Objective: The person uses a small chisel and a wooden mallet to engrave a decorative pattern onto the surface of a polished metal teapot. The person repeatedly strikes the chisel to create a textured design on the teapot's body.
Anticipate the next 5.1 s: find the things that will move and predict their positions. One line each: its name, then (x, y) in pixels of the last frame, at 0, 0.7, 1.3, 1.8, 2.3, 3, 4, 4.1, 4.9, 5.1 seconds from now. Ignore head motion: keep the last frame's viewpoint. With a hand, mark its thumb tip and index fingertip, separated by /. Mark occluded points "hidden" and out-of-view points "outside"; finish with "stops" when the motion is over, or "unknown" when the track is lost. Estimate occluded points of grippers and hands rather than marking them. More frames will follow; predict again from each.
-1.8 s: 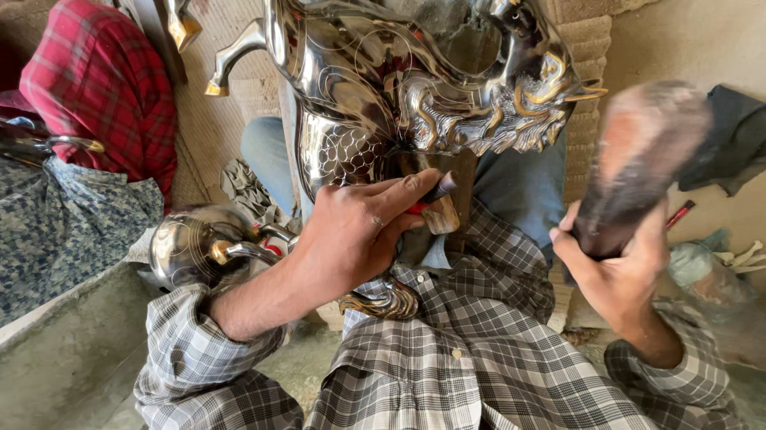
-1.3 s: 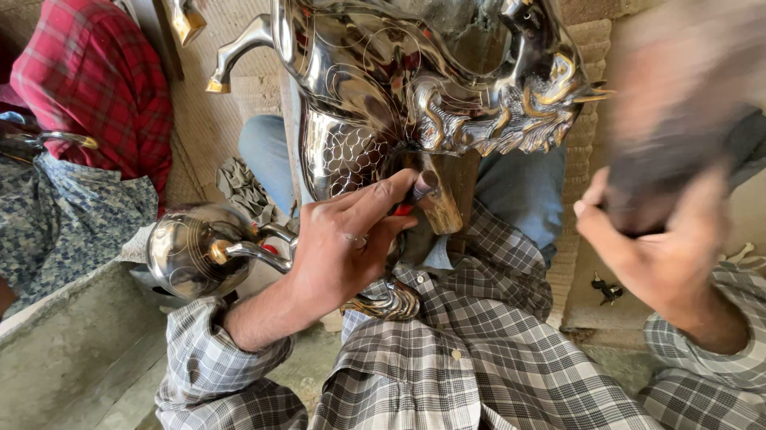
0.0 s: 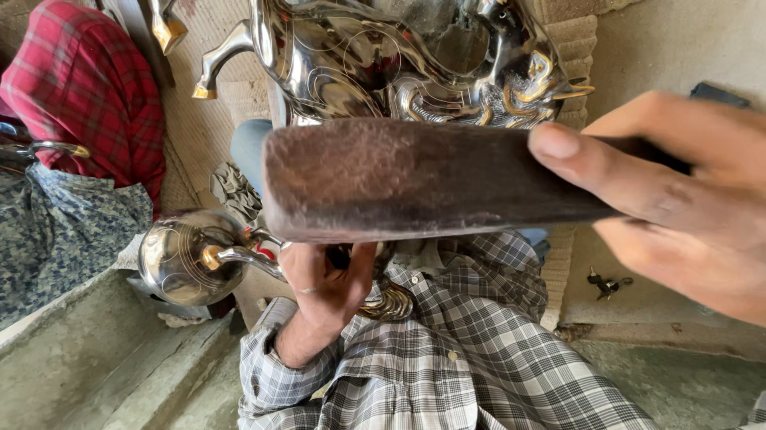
dark wooden mallet: (455, 179) (480, 177) (511, 173) (521, 208) (523, 222) (660, 195) (589, 249) (533, 242) (664, 284) (637, 215)
red-banded engraving chisel: hidden (375, 215) (405, 200) (439, 207) (445, 214) (367, 195) (411, 243) (407, 252) (418, 235) (417, 221)
left hand: (367, 232)/(351, 228) (385, 216)/(366, 198) (406, 212)/(407, 167) (428, 220)/(452, 182) (419, 218)/(453, 196) (363, 209)/(358, 169) (382, 234)/(431, 238) (381, 240)/(433, 252) (383, 224)/(431, 226) (355, 214)/(421, 206)
right hand: (589, 198)/(519, 159) (578, 194)/(519, 134) (563, 205)/(566, 136) (540, 246)/(563, 199) (526, 253)/(554, 210) (534, 247)/(569, 238) (539, 250)/(563, 243) (540, 251)/(560, 248) (567, 245)/(684, 251) (556, 233)/(605, 209)

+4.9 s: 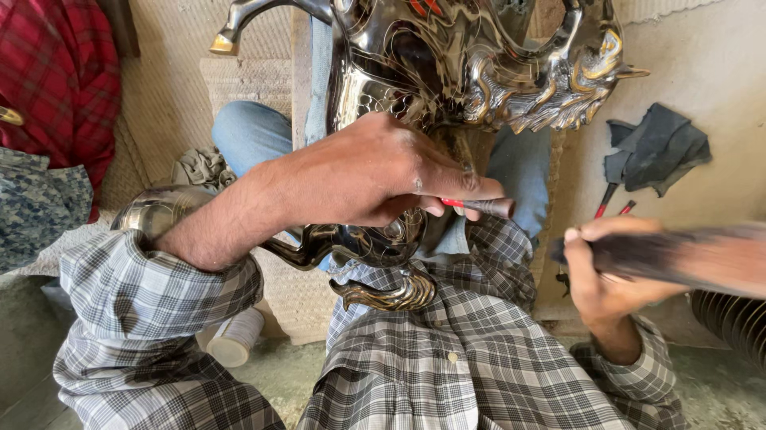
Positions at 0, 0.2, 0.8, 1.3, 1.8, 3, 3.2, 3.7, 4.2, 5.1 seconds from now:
dark wooden mallet: (670, 257) (645, 199) (574, 85) (469, 116) (461, 107) (541, 160) (548, 124) (518, 81) (461, 105) (590, 133)
red-banded engraving chisel: (475, 205) (474, 191) (391, 154) (371, 168) (347, 164) (419, 179) (396, 172) (366, 182) (387, 170) (436, 180)
left hand: (429, 198)/(497, 193) (399, 188)/(487, 173) (391, 162)/(392, 125) (385, 174)/(361, 151) (376, 171)/(346, 146) (400, 177)/(427, 152) (394, 182)/(398, 146) (381, 190)/(365, 172) (400, 181)/(380, 158) (403, 189)/(441, 156)
right hand: (576, 230)/(692, 225) (565, 220)/(621, 193) (598, 156)/(594, 80) (607, 134)/(509, 75) (598, 150)/(523, 79) (606, 190)/(607, 126) (613, 188)/(616, 111) (605, 175)/(570, 124) (611, 148)/(533, 92) (606, 203)/(630, 147)

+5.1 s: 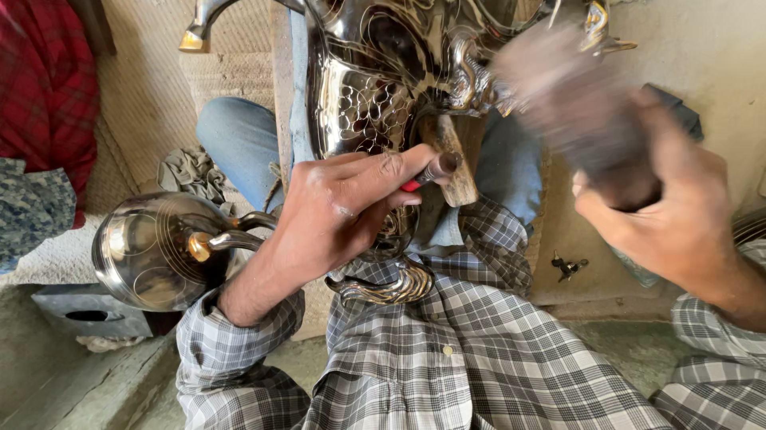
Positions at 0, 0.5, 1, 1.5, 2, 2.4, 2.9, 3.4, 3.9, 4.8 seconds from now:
dark wooden mallet: (580, 117) (525, 163) (601, 80) (492, 120) (490, 119) (489, 115) (510, 78) (514, 139) (534, 127) (559, 99)
red-banded engraving chisel: (425, 174) (411, 188) (383, 172) (391, 180) (356, 190) (374, 178) (391, 175) (422, 184) (406, 184) (423, 190)
left hand: (392, 184)/(428, 150) (382, 190)/(430, 166) (393, 188)/(393, 150) (393, 189)/(397, 156) (379, 202)/(344, 167) (395, 192)/(363, 147) (401, 194)/(382, 147) (423, 203)/(431, 145) (419, 205)/(403, 157) (427, 206)/(425, 160)
right hand: (599, 188)/(623, 130) (586, 187)/(603, 138) (591, 161)/(621, 76) (572, 163)/(545, 80) (592, 149)/(549, 86) (597, 135)/(541, 81) (594, 140)/(545, 63) (591, 162)/(554, 94) (601, 156)/(588, 90) (600, 176)/(581, 98)

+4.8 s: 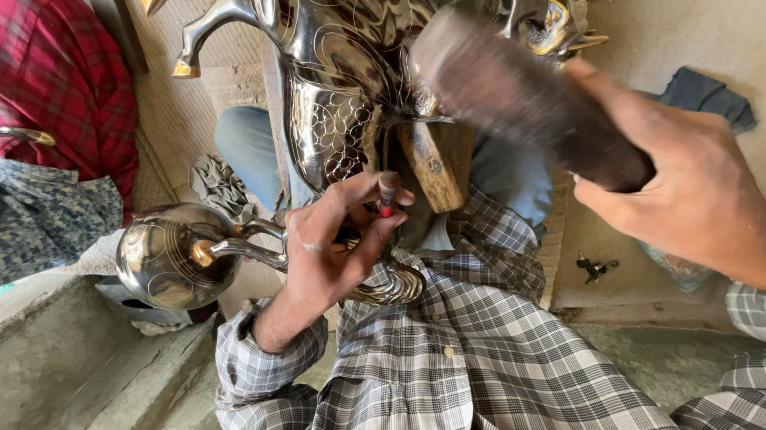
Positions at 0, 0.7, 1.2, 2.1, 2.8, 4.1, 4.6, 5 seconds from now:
dark wooden mallet: (533, 102) (687, 107) (601, 169) (557, 211) (598, 253) (477, 128) (420, 168) (409, 161)
red-banded engraving chisel: (388, 199) (411, 204) (421, 201) (459, 219) (461, 246) (368, 198) (352, 222) (348, 222)
left hand: (396, 213)/(385, 171) (404, 218)/(415, 177) (405, 220)/(423, 178) (435, 243)/(474, 207) (426, 246)/(487, 237) (375, 214)/(363, 175) (366, 222)/(335, 204) (362, 222)/(328, 200)
right hand: (584, 180)/(549, 101) (600, 181)/(663, 99) (568, 214)/(592, 179) (529, 243)/(546, 220) (538, 251)/(559, 240) (554, 165)/(507, 96) (539, 162)/(433, 112) (574, 151)/(457, 124)

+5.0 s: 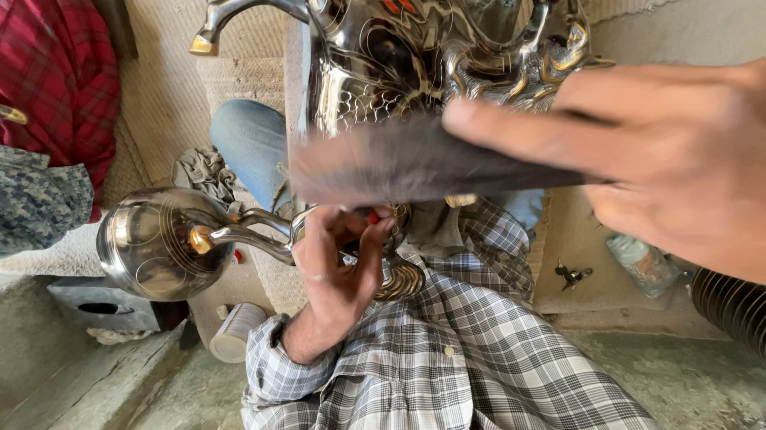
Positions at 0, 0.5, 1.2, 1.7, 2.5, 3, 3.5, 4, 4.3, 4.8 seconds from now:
dark wooden mallet: (437, 159) (453, 180) (569, 203) (635, 196) (682, 263) (543, 252) (574, 214) hidden hidden hidden
red-banded engraving chisel: (371, 216) (374, 223) (199, 288) (274, 199) (421, 158) (262, 127) (302, 283) (386, 212) (450, 158) (420, 149)
polished metal horse statue: (371, 86) (371, 86) (371, 86) (371, 86) (371, 86) (371, 86) (371, 86) (371, 86) (402, 109) (401, 99)
left hand: (381, 218)/(355, 192) (383, 222)/(351, 213) (233, 262)/(172, 293) (292, 205)/(274, 172) (406, 163)/(441, 134) (269, 145)/(286, 98) (299, 271)/(295, 267) (416, 290)/(408, 280) (420, 289)/(412, 277) (425, 282)/(415, 271)
right hand: (590, 156)/(490, 124) (601, 167)/(485, 137) (576, 195)/(611, 149) (527, 216)/(552, 206) (583, 256)/(708, 217) (499, 279)/(509, 271) (562, 212)/(584, 189) (396, 291)/(367, 277) (418, 178)/(418, 158) (391, 185)/(379, 180)

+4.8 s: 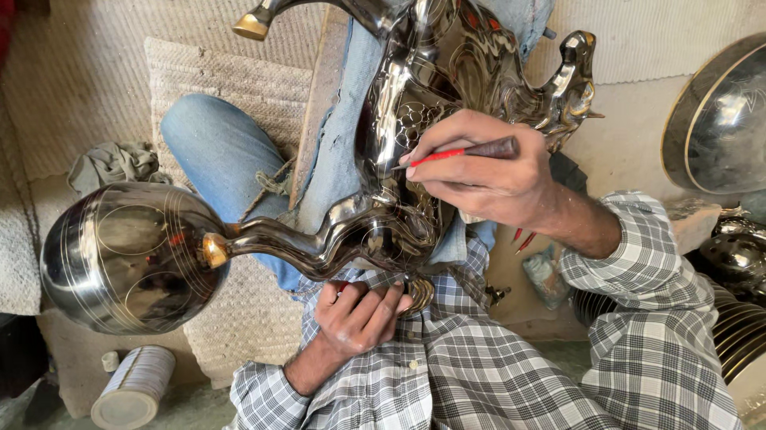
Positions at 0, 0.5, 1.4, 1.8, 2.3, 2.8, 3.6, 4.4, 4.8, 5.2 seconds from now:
red-banded engraving chisel: (461, 154) (436, 152) (431, 152) (450, 156) (468, 165) (477, 171) (482, 170) (410, 345) (373, 266) (433, 158)
red-banded engraving chisel: (347, 287) hidden hidden hidden hidden hidden hidden (398, 283) (395, 233) (390, 170)
left hand: (407, 292)/(396, 281) (406, 290)/(393, 282) (406, 289)/(395, 281) (408, 288)/(395, 281) (407, 289)/(394, 281) (408, 289)/(394, 280) (405, 295)/(393, 287) (409, 347)/(409, 327) (394, 281)/(390, 256) (430, 175)/(449, 133)
right hand: (418, 187)/(419, 178) (412, 199)/(406, 179) (409, 204)/(413, 181) (416, 205)/(428, 185) (424, 201)/(426, 190) (431, 200)/(434, 192) (452, 217)/(455, 202) (420, 318)/(432, 307) (480, 250)/(489, 236) (466, 223)/(479, 202)

